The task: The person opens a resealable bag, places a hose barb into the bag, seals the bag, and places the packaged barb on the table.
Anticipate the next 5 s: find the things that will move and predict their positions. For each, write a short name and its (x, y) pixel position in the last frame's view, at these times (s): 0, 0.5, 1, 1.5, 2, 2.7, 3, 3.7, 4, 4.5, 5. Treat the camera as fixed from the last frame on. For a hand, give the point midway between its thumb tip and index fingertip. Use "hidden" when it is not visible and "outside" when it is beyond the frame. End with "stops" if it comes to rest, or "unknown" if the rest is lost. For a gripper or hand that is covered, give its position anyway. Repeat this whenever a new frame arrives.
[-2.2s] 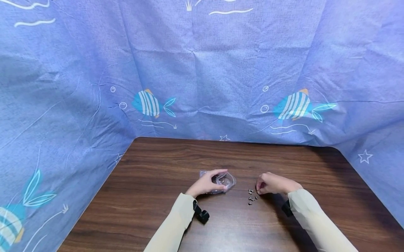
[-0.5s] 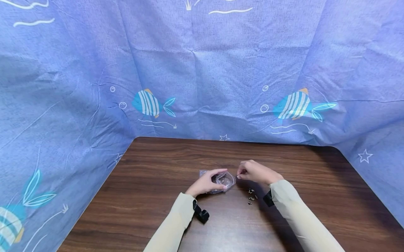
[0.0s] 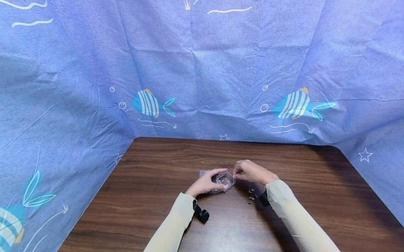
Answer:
right hand: (235, 178) (231, 178) (231, 178) (237, 181) (246, 185) (252, 190) (253, 192) (253, 192) (252, 191) (252, 191) (251, 187)

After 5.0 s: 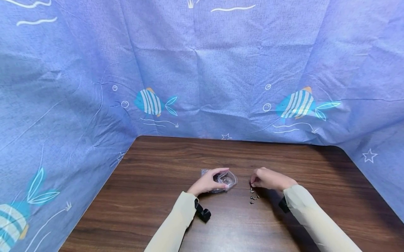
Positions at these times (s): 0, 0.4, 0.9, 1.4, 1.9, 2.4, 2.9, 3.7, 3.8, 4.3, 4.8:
small metal hose barb: (252, 185) (248, 182) (242, 177) (236, 175) (232, 175) hidden hidden hidden hidden hidden hidden
right hand: (253, 187) (250, 183) (243, 178) (237, 178) (234, 177) (233, 178) (237, 180) (248, 186) (249, 187) (251, 189) (251, 190)

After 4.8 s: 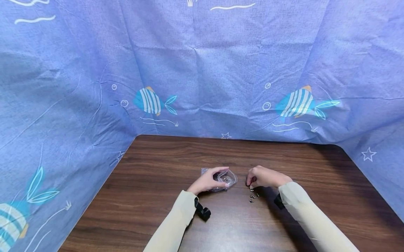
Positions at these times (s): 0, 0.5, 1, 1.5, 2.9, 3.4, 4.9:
small metal hose barb: (251, 190) (251, 190) (251, 189) (250, 187) (238, 175) (234, 174) hidden
right hand: (251, 188) (251, 189) (251, 190) (251, 188) (240, 177) (236, 176) (240, 182)

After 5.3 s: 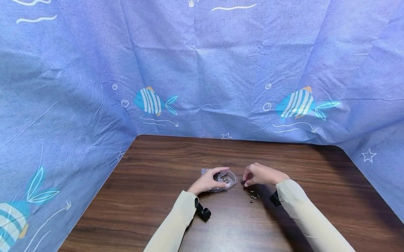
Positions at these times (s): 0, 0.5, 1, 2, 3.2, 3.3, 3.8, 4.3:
small metal hose barb: (252, 192) (252, 192) (252, 192) (252, 190) (237, 177) (236, 176) (232, 177) hidden
right hand: (246, 185) (251, 191) (253, 193) (253, 192) (239, 178) (237, 178) (233, 178) (236, 180)

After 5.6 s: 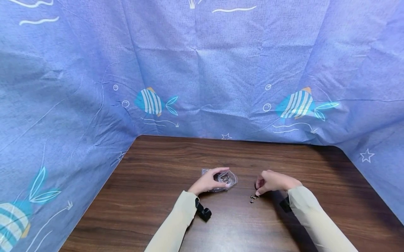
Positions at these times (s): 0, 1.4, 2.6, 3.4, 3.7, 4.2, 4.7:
small metal hose barb: (258, 195) (253, 188) (233, 176) hidden hidden hidden hidden
right hand: (259, 195) (254, 190) (235, 179) (237, 181) (244, 184) (251, 192) (257, 199)

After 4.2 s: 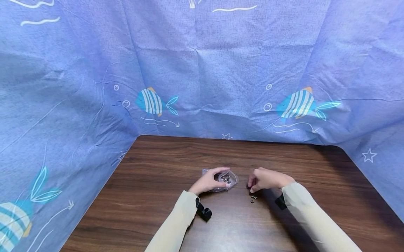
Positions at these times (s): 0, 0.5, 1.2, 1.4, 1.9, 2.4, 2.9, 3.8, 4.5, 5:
small metal hose barb: (254, 197) (254, 197) (254, 197) (255, 196) (251, 192) (244, 184) (237, 179) (232, 177) hidden hidden
right hand: (251, 192) (257, 199) (257, 198) (257, 198) (253, 192) (246, 185) (238, 180) (235, 179) (241, 185) (248, 191)

